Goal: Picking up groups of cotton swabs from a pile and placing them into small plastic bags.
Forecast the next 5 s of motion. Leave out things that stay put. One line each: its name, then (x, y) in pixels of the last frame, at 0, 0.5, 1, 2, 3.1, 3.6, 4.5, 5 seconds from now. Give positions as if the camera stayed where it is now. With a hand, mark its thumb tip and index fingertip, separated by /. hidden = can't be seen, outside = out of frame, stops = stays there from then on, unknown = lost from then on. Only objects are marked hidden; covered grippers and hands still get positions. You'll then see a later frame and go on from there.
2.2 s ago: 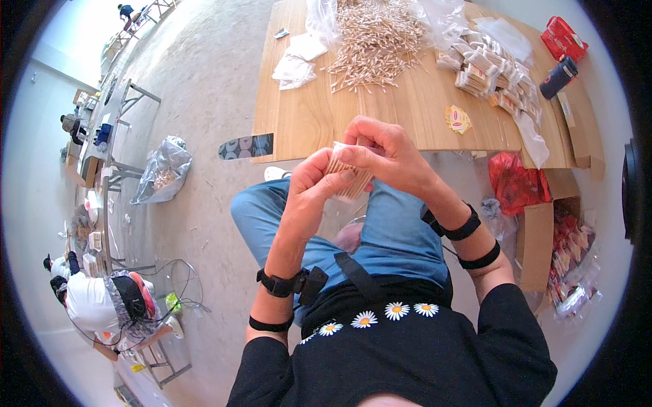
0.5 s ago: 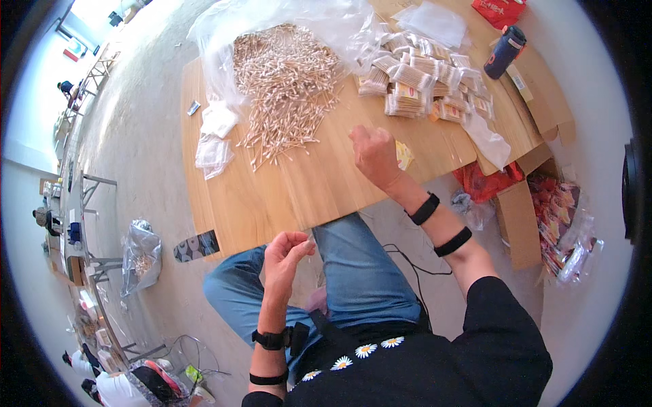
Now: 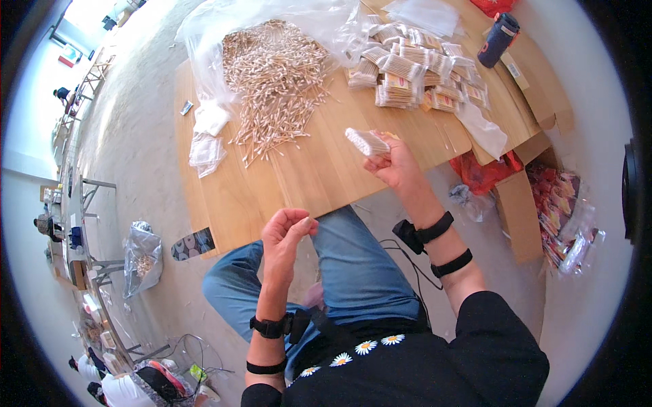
small plastic bag filled with cotton swabs: (367, 142) (398, 41) hidden hidden hidden hidden hidden hidden
small empty clear plastic bag: (206, 153) (206, 153) (206, 153) (200, 139) (177, 265) (174, 264) (174, 259) (186, 253)
left hand: (306, 219)/(307, 215) (293, 229)/(293, 227) (223, 190)/(220, 189) (201, 157)/(194, 157) (180, 259)/(184, 264) (181, 256)/(180, 258) (175, 252)/(178, 254) (186, 246)/(189, 250)
right hand: (378, 129)/(375, 133) (412, 37)/(409, 39) (336, 153)/(340, 151) (322, 189)/(332, 181) (214, 243)/(210, 228) (188, 254)/(184, 238) (209, 246)/(206, 233) (212, 247)/(201, 230)

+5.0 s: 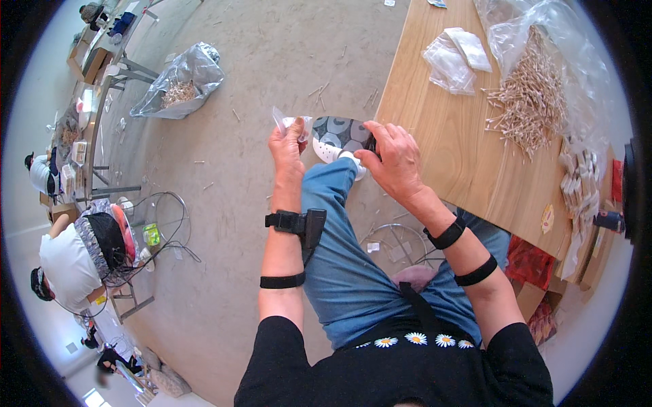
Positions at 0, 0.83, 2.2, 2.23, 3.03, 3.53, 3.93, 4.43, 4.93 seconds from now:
small empty clear plastic bag: (291, 124) (320, 122) (342, 133) stops
handful of loose cotton swabs: hidden hidden hidden hidden (538, 69) (552, 72) (552, 102) (530, 134) (524, 126)
left hand: (299, 117)/(295, 122) (336, 124)/(322, 114) (452, 169)/(453, 136) (452, 168)/(453, 136) (457, 178)/(455, 143) unknown
right hand: (360, 153)/(368, 125) (363, 158)/(369, 131) (498, 143)/(508, 126) (506, 138)/(516, 122) (536, 82)/(533, 55) (550, 88)/(553, 68) (541, 115)/(555, 95) (500, 161)/(520, 135) (471, 168)/(478, 166)

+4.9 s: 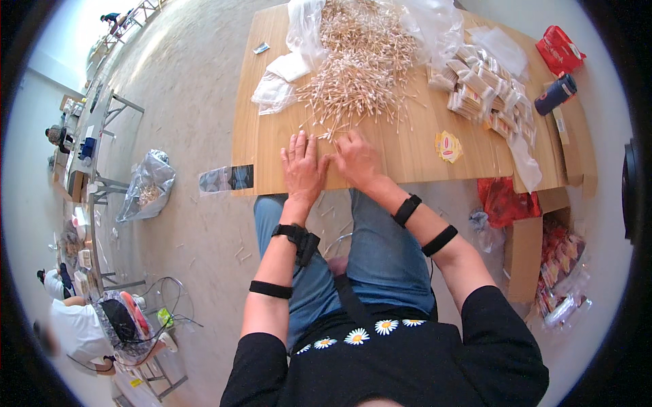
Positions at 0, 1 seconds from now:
left hand: (327, 157)/(311, 135) (332, 200)/(315, 163)

